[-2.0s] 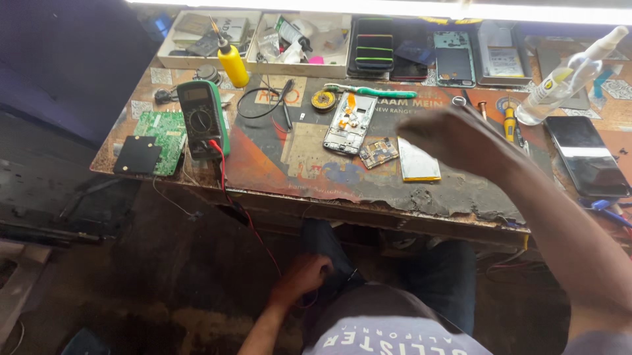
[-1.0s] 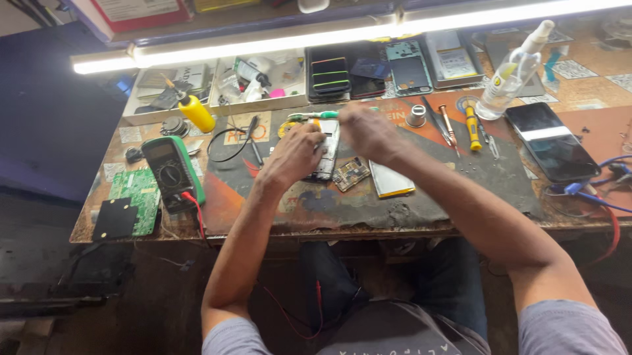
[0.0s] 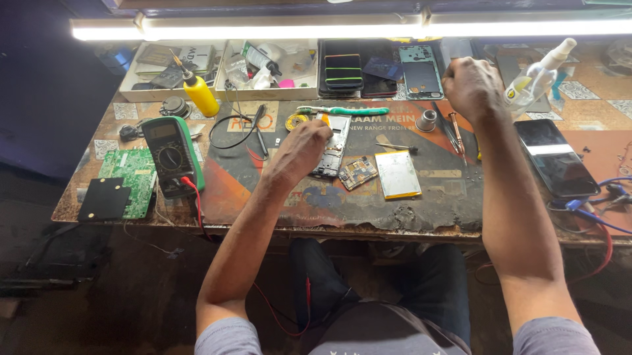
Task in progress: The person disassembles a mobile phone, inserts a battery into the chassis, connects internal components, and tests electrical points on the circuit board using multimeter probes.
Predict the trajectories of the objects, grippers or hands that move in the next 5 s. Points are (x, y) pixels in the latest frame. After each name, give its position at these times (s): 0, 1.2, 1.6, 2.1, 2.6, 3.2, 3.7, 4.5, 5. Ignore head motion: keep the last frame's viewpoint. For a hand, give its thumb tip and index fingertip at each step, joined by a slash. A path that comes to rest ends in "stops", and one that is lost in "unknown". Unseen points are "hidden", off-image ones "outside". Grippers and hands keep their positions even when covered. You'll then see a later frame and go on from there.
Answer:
phone chassis with orange flex cable: (330, 146) (321, 150) (320, 156) (323, 150) stops
small metal shield plate: hidden hidden hidden (333, 136) (329, 139) (329, 126) (409, 71) (423, 77) (423, 77)
left hand: (322, 139)/(326, 138) (311, 148)/(310, 140) (312, 154)/(309, 145) (312, 134)/(304, 132) (306, 116)/(298, 116) (301, 117)/(295, 119) (307, 117)/(301, 120) (303, 113)/(296, 115) (297, 109)/(293, 113)
right hand: (444, 79)/(443, 82) (332, 135)/(332, 134) (318, 138)/(331, 133) (337, 138)/(335, 129) (335, 151)/(340, 141) (331, 132)/(331, 122) (410, 79)/(413, 72) (336, 132)/(336, 131) (330, 139)/(330, 141)

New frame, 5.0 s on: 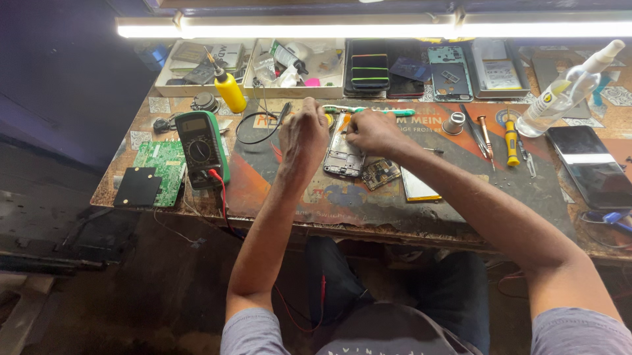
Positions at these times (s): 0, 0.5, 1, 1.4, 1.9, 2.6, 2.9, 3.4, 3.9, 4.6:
phone chassis with orange flex cable: (346, 148) (346, 148) (348, 150) (346, 152) (344, 152) (347, 151) (343, 151) (339, 149) (340, 150) (362, 169)
green and white toothbrush: (367, 110) (367, 110) (367, 110) (367, 110) (367, 110) (367, 110) (367, 110) (379, 120) (429, 83) (428, 90)
left hand: (321, 106)/(317, 110) (319, 126)/(314, 133) (366, 179)/(326, 152) (361, 177)/(325, 153) (359, 177)/(323, 155) (348, 185)/(309, 145) (340, 185)/(308, 150) (332, 184)/(300, 150) (303, 160)/(290, 139) (323, 166)/(317, 139)
right hand: (352, 137)/(352, 139) (345, 130)/(347, 125) (342, 129)/(347, 125) (341, 129)/(346, 126) (338, 129)/(341, 124) (478, 83)/(476, 86) (488, 87)/(490, 76) (390, 115)/(387, 119) (440, 96)/(440, 93) (425, 138)/(410, 139)

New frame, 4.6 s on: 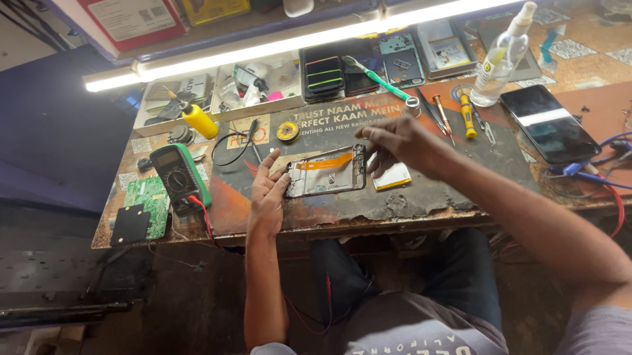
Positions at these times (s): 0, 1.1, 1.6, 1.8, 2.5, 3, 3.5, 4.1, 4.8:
phone chassis with orange flex cable: (325, 172) (334, 291) (378, 312) (369, 302) (354, 261) (359, 272) stops
small phone motherboard: (340, 179) (340, 179) (334, 181) (331, 176) (395, 211) (346, 240) (349, 239) (348, 240) (351, 244)
left hand: (287, 176)/(278, 151) (313, 279)/(339, 254) (379, 312)/(386, 291) (365, 296)/(376, 277) (353, 259)/(356, 267) (366, 269)/(363, 255) (350, 260)/(354, 240) (368, 267)/(361, 246) (357, 261)/(358, 247)
right hand: (370, 134)/(360, 136) (355, 176)/(342, 156) (349, 188)/(324, 163) (352, 187)/(322, 157) (404, 225)/(415, 194) (370, 252)/(362, 232) (374, 258)/(358, 233) (369, 256)/(358, 234) (377, 271)/(356, 242)

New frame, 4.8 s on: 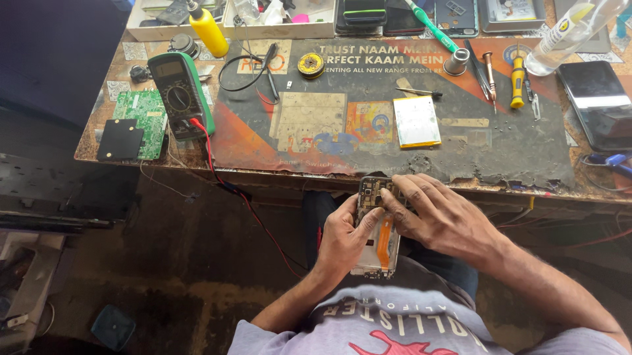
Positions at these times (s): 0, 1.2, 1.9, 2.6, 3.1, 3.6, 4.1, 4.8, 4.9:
phone chassis with orange flex cable: (376, 227) (371, 229) (377, 241) (381, 244) (386, 251) stops
small phone motherboard: (375, 194) (369, 198) (363, 208) (369, 211) (375, 217) stops
left hand: (379, 212)/(381, 199) (363, 210)/(371, 206) (365, 215)/(366, 210) (372, 219)/(373, 214) (378, 225)/(379, 221) stops
right hand: (398, 225)/(385, 192) (392, 222)/(386, 212) (400, 221)/(390, 210) (403, 224)/(398, 223) stops

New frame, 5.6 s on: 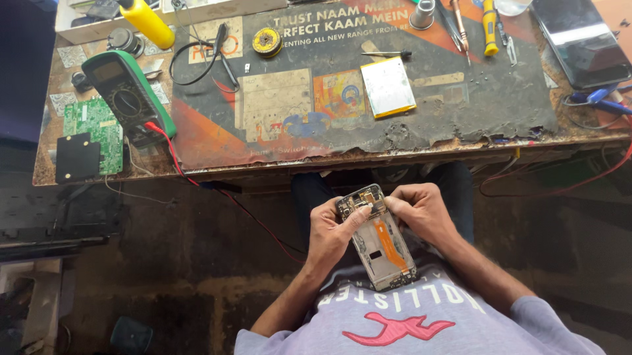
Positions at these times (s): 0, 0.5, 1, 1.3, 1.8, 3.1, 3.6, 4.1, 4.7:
phone chassis with orange flex cable: (376, 237) (364, 214) (347, 160) (347, 150) (349, 148) (348, 149) (346, 150) stops
small phone motherboard: (360, 203) (343, 185) (319, 131) (319, 127) (320, 124) (321, 125) (320, 125) (320, 124) (318, 130)
left hand: (366, 211)/(367, 207) (348, 190)/(343, 188) (322, 132)/(326, 112) (320, 124)/(311, 101) (320, 120)/(311, 100) (322, 122)/(310, 100) (321, 121)/(307, 96) (322, 121)/(306, 95) (321, 121)/(302, 90)
right hand: (388, 200)/(386, 212) (398, 222)/(390, 201) (362, 158)/(343, 132) (363, 150)/(339, 121) (367, 151)/(331, 123) (361, 147)/(328, 124) (355, 145)/(325, 125) (354, 146)/(327, 126) (339, 145)/(330, 137)

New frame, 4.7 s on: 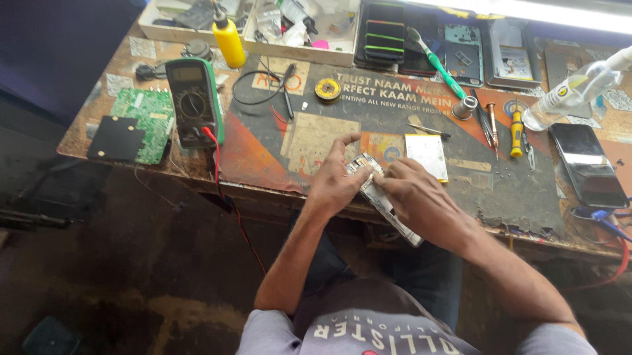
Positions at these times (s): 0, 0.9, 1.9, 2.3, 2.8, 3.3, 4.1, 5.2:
phone chassis with orange flex cable: (384, 200) (373, 251) (388, 267) (389, 267) (386, 281) (401, 287) (402, 254) (402, 252)
small phone motherboard: (363, 172) (351, 223) (372, 235) (372, 235) (373, 244) (388, 255) (399, 216) (402, 218)
left hand: (371, 165)/(358, 132) (372, 238)/(360, 198) (378, 241)/(381, 208) (382, 246)/(382, 208) (383, 250)/(390, 215) (402, 265)/(397, 245) (404, 218)/(398, 186) (406, 217)/(406, 193)
right hand: (384, 192)/(377, 182) (391, 260)/(390, 255) (380, 253)/(379, 266) (381, 251)/(380, 265) (398, 260)/(389, 260) (409, 282)/(418, 262) (412, 231)/(405, 209) (403, 229)/(394, 213)

